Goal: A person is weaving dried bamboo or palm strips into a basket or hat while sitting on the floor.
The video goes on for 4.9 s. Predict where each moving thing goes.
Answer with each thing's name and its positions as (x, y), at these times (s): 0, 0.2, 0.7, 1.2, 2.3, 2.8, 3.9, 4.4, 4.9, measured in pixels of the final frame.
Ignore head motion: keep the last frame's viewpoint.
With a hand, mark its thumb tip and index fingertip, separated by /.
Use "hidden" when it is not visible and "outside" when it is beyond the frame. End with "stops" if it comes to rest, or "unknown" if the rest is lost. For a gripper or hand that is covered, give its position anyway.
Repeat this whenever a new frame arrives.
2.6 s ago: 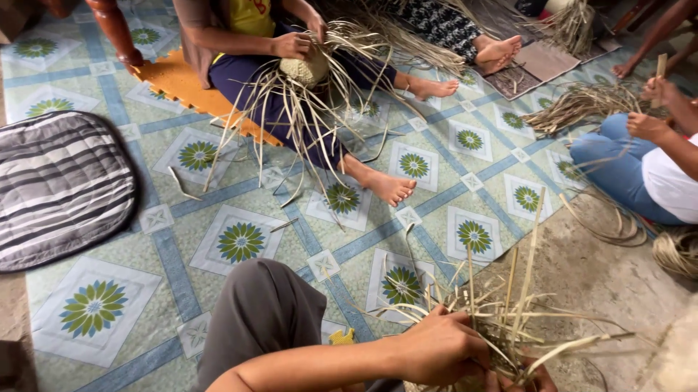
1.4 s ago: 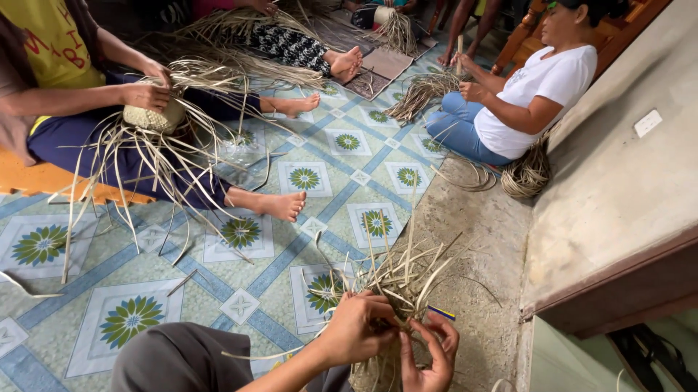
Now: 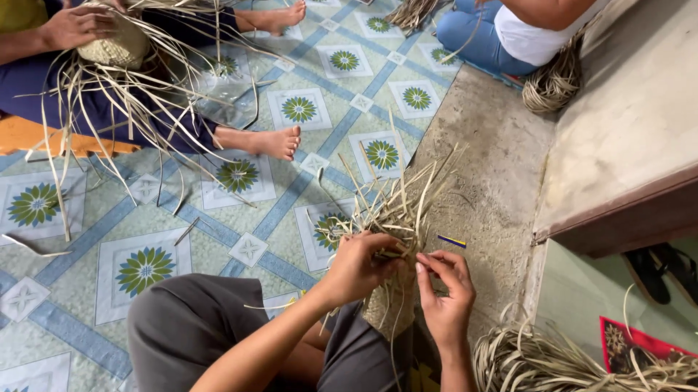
left hand: (396, 267)/(401, 253) (398, 271)/(400, 243) (398, 267)/(399, 262) (405, 274)/(409, 263) (406, 269)/(402, 270) (397, 270)/(397, 251) (408, 279)/(410, 270) (404, 273)/(404, 252) (400, 280)/(408, 269)
right hand: (417, 268)/(419, 255) (412, 270)/(413, 253) (412, 277)/(414, 272) (415, 270)/(414, 263) (407, 283)/(411, 281) (405, 284)/(408, 280) (415, 267)/(421, 251) (406, 294)/(411, 292) (429, 291)/(426, 278)

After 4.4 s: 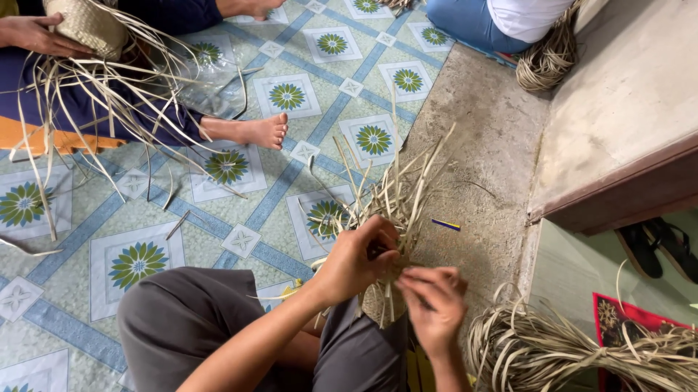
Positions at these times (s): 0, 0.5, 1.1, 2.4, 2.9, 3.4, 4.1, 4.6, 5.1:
small partly woven palm-strip basket: (387, 267) (394, 268) (395, 267) (396, 262) (395, 265) (392, 264) (392, 263) (388, 263) (401, 272)
tied bundle of dried palm strips: (578, 353) (578, 353) (578, 353) (578, 353) (578, 353) (578, 353) (578, 353) (578, 353) (610, 390)
left hand: (395, 261)/(393, 240) (391, 269)/(398, 257) (403, 270)/(415, 242) (402, 265)/(403, 258) (400, 256)/(395, 254) (396, 263)/(396, 252) (396, 267)/(396, 255) (400, 265)/(405, 245) (398, 264)/(397, 252)
right hand: (398, 282)/(403, 279) (421, 278)/(417, 265) (416, 267)/(419, 257) (417, 249)/(413, 241) (397, 277)/(403, 271) (398, 278)/(408, 261) (413, 259)/(421, 251) (388, 290)/(389, 285) outside

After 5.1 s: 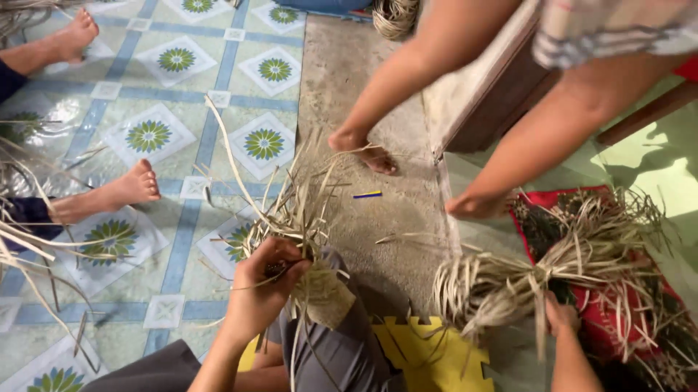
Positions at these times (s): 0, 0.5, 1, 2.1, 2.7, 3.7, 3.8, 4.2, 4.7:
small partly woven palm-strip basket: (311, 278) (308, 273) (312, 276) (308, 287) (319, 289) (312, 283) (313, 283) (325, 285) (324, 284)
tied bundle of dried palm strips: (542, 274) (535, 277) hidden (463, 342) stops
left hand: (305, 270)/(299, 259) (308, 272)/(303, 267) (315, 269)/(312, 264) (309, 278)/(311, 267) (320, 275)/(316, 264) (314, 266)/(316, 264) (316, 267)/(313, 264) (326, 270)/(325, 266) (328, 277)/(336, 261)
right hand: (541, 289)/(545, 312) (526, 283)/(517, 269) unknown

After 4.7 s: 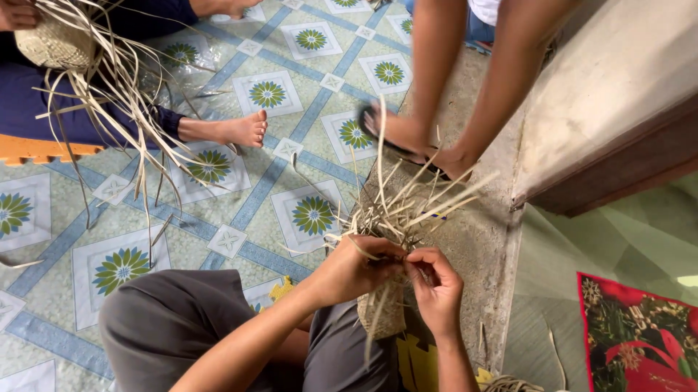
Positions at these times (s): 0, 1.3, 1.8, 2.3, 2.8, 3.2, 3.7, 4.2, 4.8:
small partly woven palm-strip basket: (382, 274) (382, 279) (378, 279) (378, 263) (375, 248) (370, 248) (372, 247) (363, 237) (374, 256)
left hand: (390, 269)/(404, 258) (386, 264)/(393, 247) (383, 264)/(384, 247) (396, 252)/(396, 240) (392, 259)/(396, 241) (384, 256)/(391, 235) (381, 253)/(388, 236) (374, 240)/(372, 223) (379, 252)/(379, 236)
right hand: (402, 267)/(404, 260) (404, 265)/(406, 261) (386, 280)/(389, 271) (396, 273)/(408, 259) (402, 256)/(405, 248) (408, 241)/(402, 239) (390, 246)/(392, 237) (373, 255)/(373, 254) (388, 254)/(397, 233)

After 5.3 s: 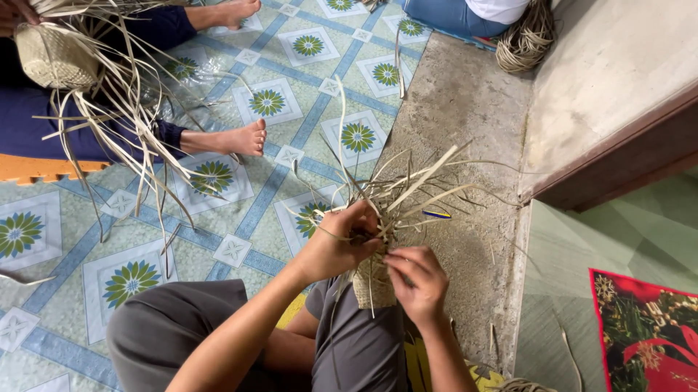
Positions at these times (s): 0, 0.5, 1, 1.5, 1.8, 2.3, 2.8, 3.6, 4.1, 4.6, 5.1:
small partly woven palm-strip basket: (373, 256) (374, 255) (373, 253) (375, 256) (377, 253) (378, 256) (373, 256) (376, 256) (382, 241) stops
left hand: (377, 246)/(374, 228) (377, 250)/(370, 234) (381, 247)/(379, 238) (385, 250)/(385, 242) (387, 245)/(387, 239) (384, 247)/(379, 243) (377, 248)/(378, 238) (379, 255)/(381, 238) (384, 251)/(388, 241) (389, 244)/(391, 230) (386, 241)/(388, 231)
right hand: (386, 259)/(384, 257) (385, 253)/(387, 240) (373, 288)/(370, 281) (361, 226)/(357, 217) (418, 243)/(418, 233) (385, 263)/(390, 260) (388, 270)/(394, 252) (392, 260)/(395, 246) (396, 258)/(399, 246) (396, 248)/(391, 248) (398, 248)/(397, 245)

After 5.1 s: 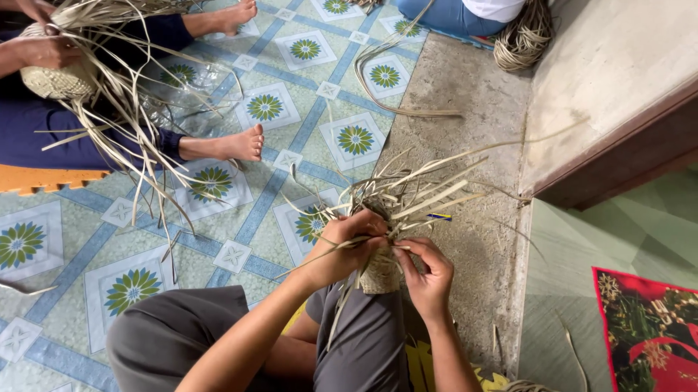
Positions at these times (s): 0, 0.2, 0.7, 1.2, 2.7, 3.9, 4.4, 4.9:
small partly woven palm-strip basket: (378, 245) (379, 248) (378, 245) (381, 245) (382, 258) (370, 255) stops
left hand: (383, 242)/(384, 232) (390, 252)/(390, 234) (387, 254)/(386, 236) (386, 250)/(391, 241) (385, 253)/(391, 253) (370, 222)/(384, 213) (376, 223)/(382, 220) (376, 226)/(381, 217)
right hand: (395, 249)/(395, 245) (397, 245)/(390, 241) (400, 246)/(395, 244) (395, 245)/(396, 242) (405, 242)/(405, 239) (410, 239)/(411, 229) (387, 228)/(391, 224) (392, 226)/(395, 219)

